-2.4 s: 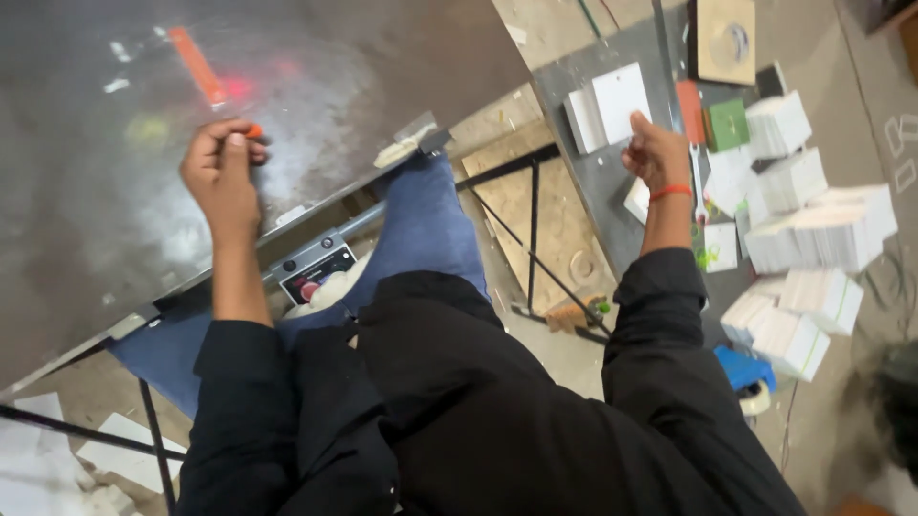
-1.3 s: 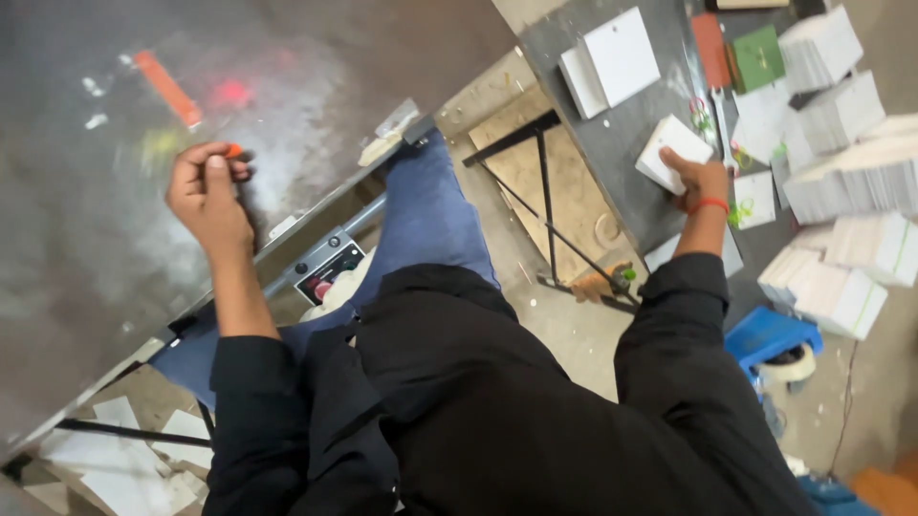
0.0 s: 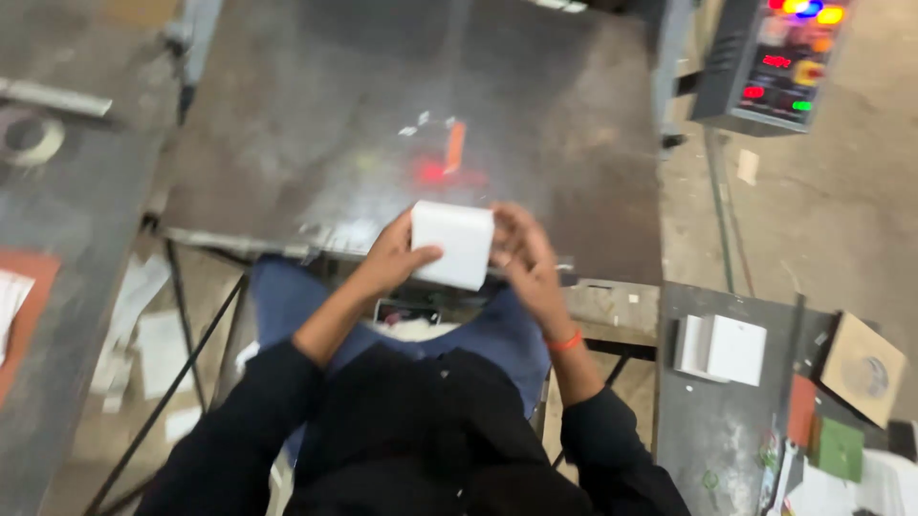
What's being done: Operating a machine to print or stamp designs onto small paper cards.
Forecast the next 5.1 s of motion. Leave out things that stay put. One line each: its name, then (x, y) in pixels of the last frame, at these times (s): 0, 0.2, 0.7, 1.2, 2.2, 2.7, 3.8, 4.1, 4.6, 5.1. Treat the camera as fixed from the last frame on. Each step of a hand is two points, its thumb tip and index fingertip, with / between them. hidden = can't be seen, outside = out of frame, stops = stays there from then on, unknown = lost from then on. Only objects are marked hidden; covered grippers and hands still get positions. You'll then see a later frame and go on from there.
stack of white cards: (452, 244) (458, 203) (459, 192) (456, 208) (468, 208) (467, 196) (465, 204) (569, 241) (759, 333) (749, 354)
left hand: (441, 250)/(443, 213) (448, 219)/(444, 192) (455, 216)/(435, 167) (450, 222)/(441, 172) (448, 218)/(441, 178) (450, 202)/(444, 171) (448, 208)/(442, 173) (491, 227)/(497, 191) (448, 201)/(456, 198) (449, 198)/(459, 202)
right hand: (495, 253)/(501, 212) (474, 224)/(481, 192) (468, 214)/(484, 178) (479, 218)/(489, 180) (476, 221)/(486, 188) (481, 203)/(492, 176) (492, 219)/(496, 191) (588, 265)/(593, 249) (771, 361)/(775, 353) (778, 361)/(759, 383)

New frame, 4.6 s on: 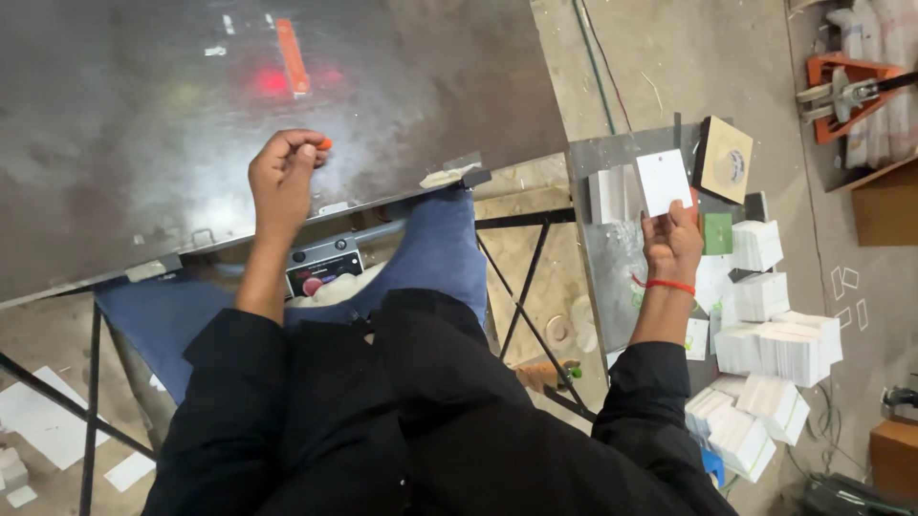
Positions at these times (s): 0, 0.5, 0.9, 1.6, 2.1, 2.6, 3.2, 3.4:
stack of white cards: (664, 183) (662, 207) stops
left hand: (308, 147)/(317, 140) (307, 143)/(323, 143) (341, 172)/(402, 146) (302, 254)/(296, 249) (292, 259)/(294, 261) (292, 258)/(293, 264) (298, 246)/(294, 255) (295, 242)/(293, 247)
right hand: (676, 200)/(678, 192) (682, 200)/(670, 225) (349, 248)/(358, 164) (646, 211)/(664, 208) (630, 221)/(651, 221) (627, 223)/(650, 221) (628, 209)/(648, 213) (615, 206)/(647, 196)

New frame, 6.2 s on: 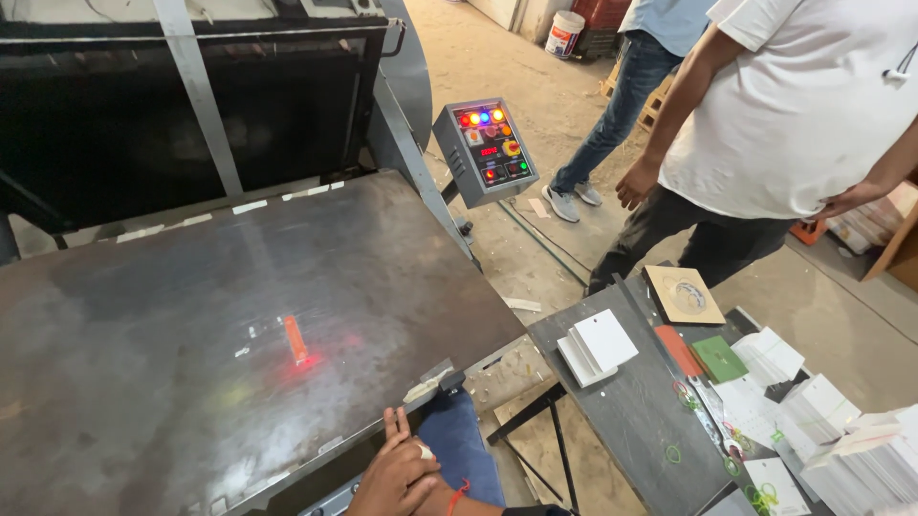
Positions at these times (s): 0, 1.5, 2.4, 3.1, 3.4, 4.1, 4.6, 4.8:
stack of white cards: (604, 341) (579, 334) (589, 334) stops
left hand: (434, 490)/(437, 467) (197, 476)/(209, 467) (203, 468)/(213, 462) (203, 463)/(212, 458) (204, 462)/(213, 457) (211, 467)/(219, 462) stops

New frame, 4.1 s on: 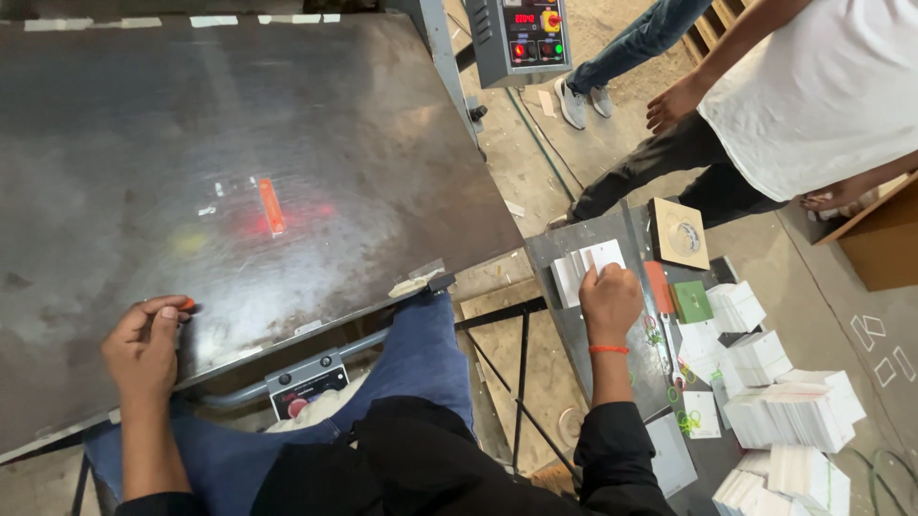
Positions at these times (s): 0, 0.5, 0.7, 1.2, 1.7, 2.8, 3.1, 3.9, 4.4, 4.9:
white card: hidden hidden hidden hidden (427, 152) (281, 136) (233, 200) (227, 208) (236, 190) hidden
left hand: (172, 308)/(182, 304) (161, 307)/(176, 302) (166, 307)/(181, 302) (160, 311)/(169, 310) (102, 311)/(117, 299) (334, 354)/(339, 354) (330, 366)/(320, 344) (323, 380)/(313, 347) (275, 342)/(274, 339) (260, 353)/(269, 357)
right hand: (593, 267)/(603, 280) (589, 271)/(602, 282) (594, 273)/(606, 284) (598, 269)/(602, 271) (457, 171)/(475, 181) (322, 172)/(307, 153) (264, 226)/(251, 213) (246, 233)/(234, 212) (230, 173)/(217, 158) (316, 323)/(315, 317)

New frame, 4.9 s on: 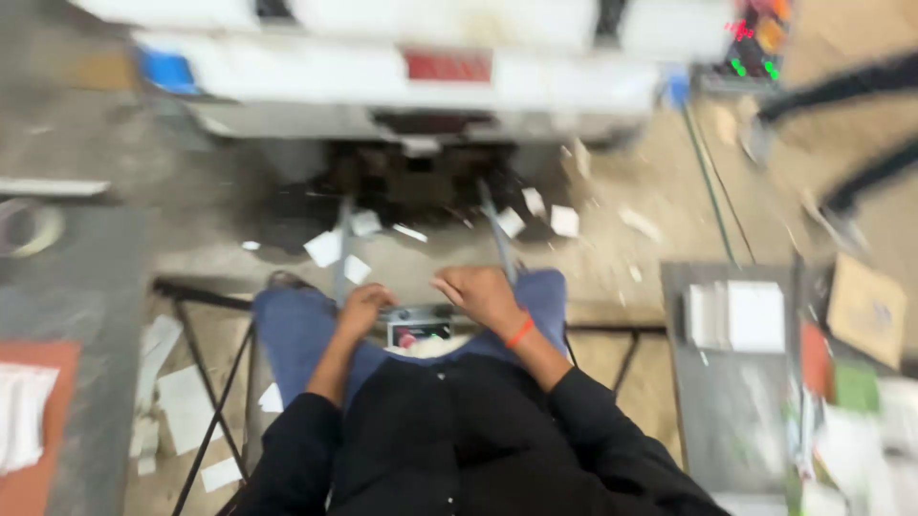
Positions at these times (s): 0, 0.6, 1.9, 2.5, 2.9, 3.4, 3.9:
white card: hidden hidden (399, 210) outside hidden hidden hidden
white card: hidden hidden hidden hidden hidden (756, 306) (800, 244)
left hand: (387, 291)/(392, 297) (371, 297)/(380, 301) (427, 273)/(414, 222) outside (53, 443)/(18, 434) (399, 322)/(396, 315) (419, 316)/(422, 310)
right hand: (448, 272)/(448, 267) (721, 306)/(759, 313) (436, 198)/(418, 176) (394, 78)/(390, 52) (721, 276)/(745, 276) (742, 304)/(760, 309) (785, 284)/(786, 270)

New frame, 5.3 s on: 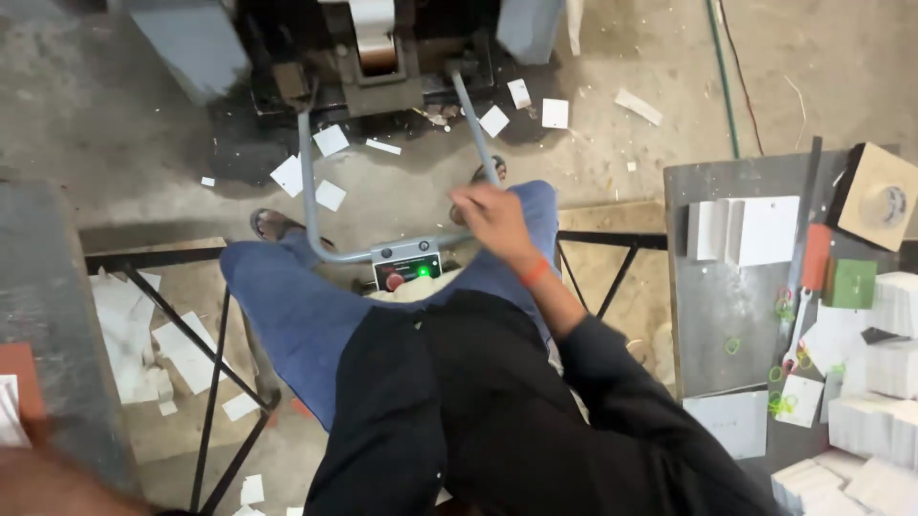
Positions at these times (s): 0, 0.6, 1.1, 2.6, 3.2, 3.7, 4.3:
white card: hidden hidden (787, 246) hidden hidden hidden (312, 220)
white card: hidden hidden hidden hidden (778, 256) (785, 171) (414, 77)
left hand: (22, 403)/(20, 392) (377, 210)/(379, 199) (396, 247)/(399, 233) (99, 379)/(85, 357) (393, 271)/(390, 260) (453, 212)/(463, 194) (319, 249)/(324, 228)
right hand: (459, 198)/(455, 191) (755, 214)/(763, 209) (779, 271)/(783, 272) (746, 219)/(760, 206) (763, 267)/(765, 274) (795, 220)/(792, 200) (436, 109)/(414, 88)

